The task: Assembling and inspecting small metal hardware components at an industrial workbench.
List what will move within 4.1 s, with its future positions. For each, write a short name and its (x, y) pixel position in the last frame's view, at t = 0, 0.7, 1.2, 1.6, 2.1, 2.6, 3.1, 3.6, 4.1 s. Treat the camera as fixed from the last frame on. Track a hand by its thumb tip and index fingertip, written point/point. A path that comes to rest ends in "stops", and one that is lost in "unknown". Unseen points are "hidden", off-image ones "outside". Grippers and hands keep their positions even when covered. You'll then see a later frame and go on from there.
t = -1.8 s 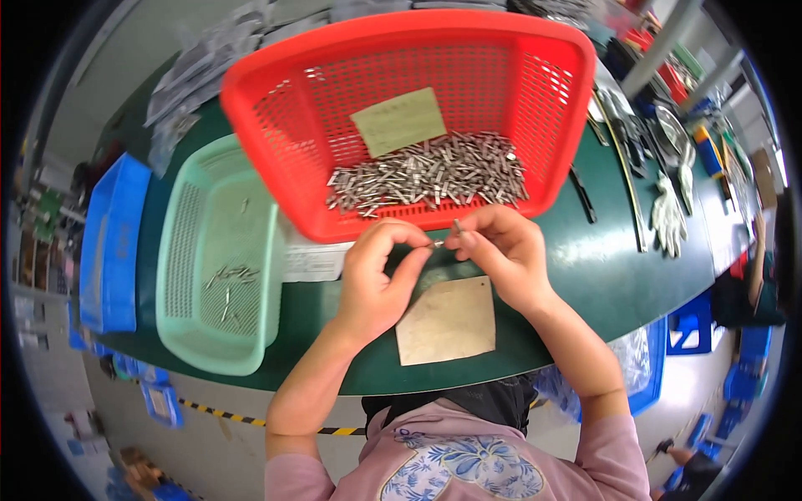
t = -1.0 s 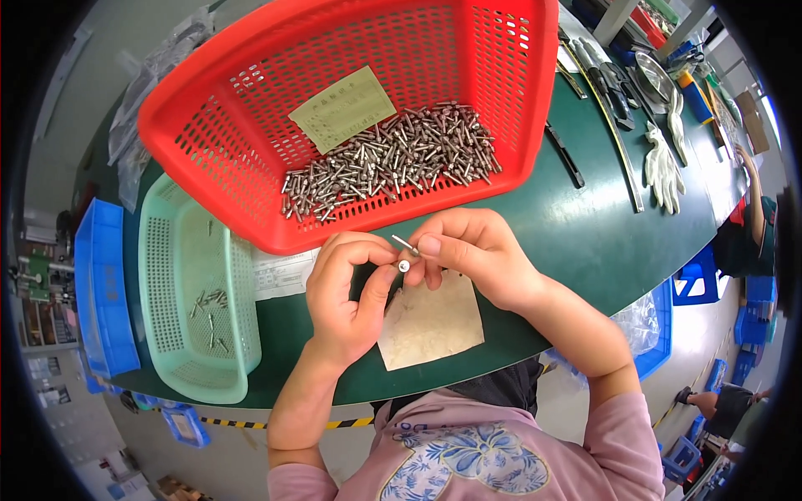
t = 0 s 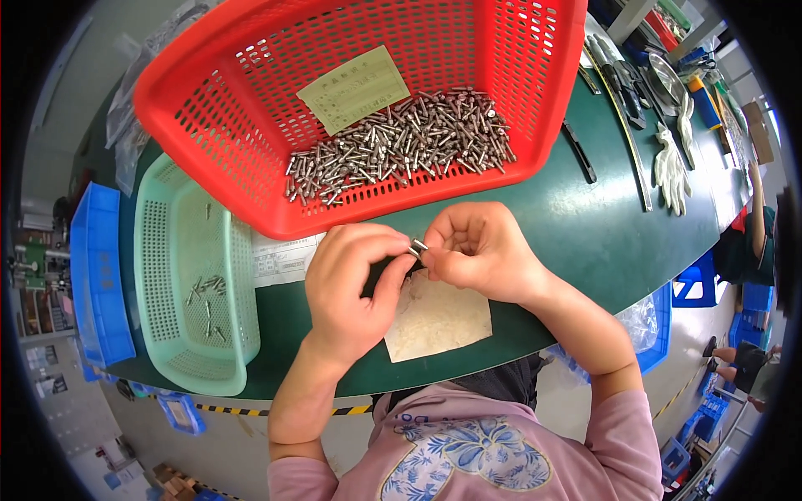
small steel pin with head: (414, 252) (408, 266) (414, 283) (412, 287) (416, 283) stops
small steel pin with head: (421, 245) (418, 263) (420, 281) (420, 286) (424, 282) (429, 278) stops
left hand: (405, 254)/(399, 246) (414, 277)/(404, 261) (413, 284)/(407, 274) (413, 287)/(405, 279) (417, 287)/(406, 277) (410, 294)/(411, 274) (414, 295)/(417, 278) (415, 294)/(416, 279) (400, 285)/(420, 281)
right hand: (423, 258)/(429, 259) (422, 271)/(423, 257) (419, 281)/(417, 262) (426, 278)/(415, 262) (417, 287)/(405, 257) (419, 284)/(418, 249) (424, 284)/(422, 249) (424, 288)/(417, 250) (421, 293)/(417, 245)

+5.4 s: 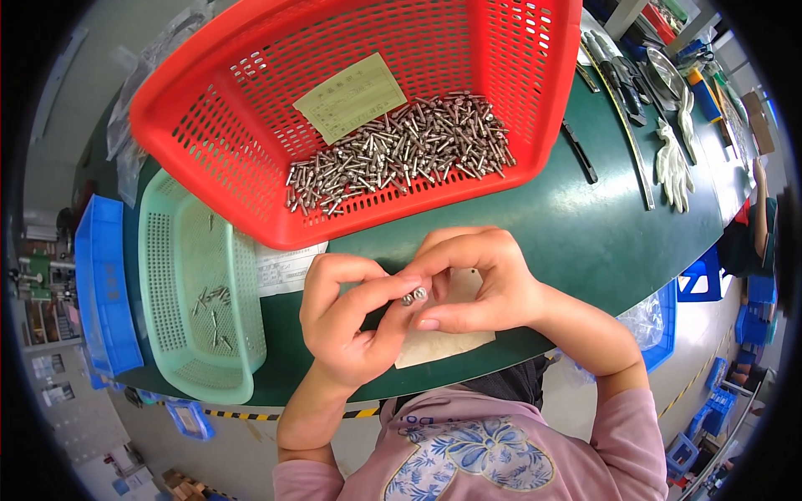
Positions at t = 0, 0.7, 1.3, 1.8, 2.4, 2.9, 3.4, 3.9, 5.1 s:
small steel pin with head: (409, 298) (401, 286) (427, 270) (445, 259) (412, 274) (424, 313) (434, 314) (429, 316) (423, 311)
small steel pin with head: (420, 293) (415, 281) (411, 276) (456, 259) (429, 273) (421, 319) (433, 320) stops
black utility knife: (579, 152) (579, 152) (579, 152) (579, 152) (579, 152) (579, 152) (564, 259) (538, 344) (456, 344)
left hand: (408, 290)/(411, 279) (413, 284)/(403, 270) (415, 278)/(407, 267) (444, 271)/(435, 264) (423, 277)/(419, 268) (414, 326)/(417, 314) (425, 329)/(431, 309) (424, 332)/(431, 325) (423, 328)/(428, 319)
right hand: (418, 324)/(404, 285) (435, 286)/(428, 264) (434, 272)/(432, 267) (464, 250)/(462, 246) (461, 225)/(455, 225) (571, 150)/(589, 177) (585, 128)/(595, 129) (534, 376)/(543, 348) (477, 397)/(470, 347)

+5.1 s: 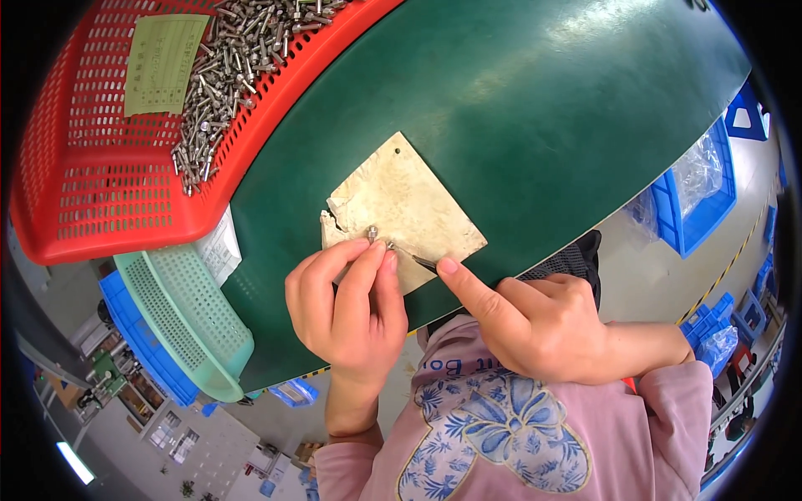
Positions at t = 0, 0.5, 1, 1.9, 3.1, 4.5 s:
left hand: (383, 253)/(376, 243) (388, 251)/(378, 242) (390, 260)/(382, 250) (379, 254)/(375, 249) (385, 256)/(379, 247) (388, 259)/(385, 261)

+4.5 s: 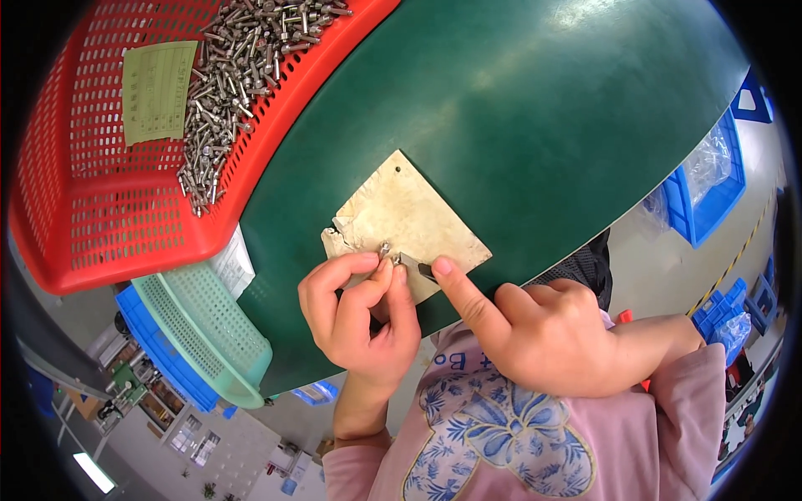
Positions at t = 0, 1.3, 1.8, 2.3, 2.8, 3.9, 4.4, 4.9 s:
small steel pin with head: (397, 259) (397, 259) (399, 261) (372, 275) hidden hidden hidden hidden
black utility knife: (429, 272) (422, 262) (425, 266) (463, 272) (549, 188) outside stops
left hand: (396, 266)/(393, 270) (398, 266)/(390, 262) (397, 268)/(389, 264) (393, 263)/(377, 255) (414, 219)/(403, 221) (244, 221)/(238, 232) (267, 95)/(262, 83) (222, 136)/(206, 135)
right hand: (499, 320)/(449, 263) (496, 317)/(443, 251) (497, 317)/(443, 255) (497, 300)/(452, 241) (556, 224)/(531, 166) outside (306, 76)/(313, 65) (229, 119)/(247, 100)

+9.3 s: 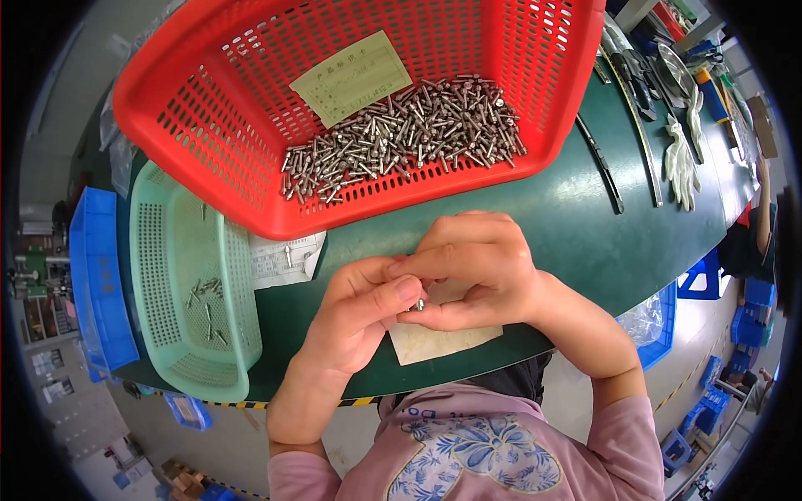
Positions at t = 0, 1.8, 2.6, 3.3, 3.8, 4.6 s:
small steel pin with head: (419, 302) (424, 271) (424, 273) (423, 276) (424, 284) hidden
left hand: (402, 284)/(423, 280) (388, 274)/(413, 279) (391, 283)/(414, 276) (418, 296)/(415, 281) (422, 303)/(416, 283) (309, 242)/(294, 227)

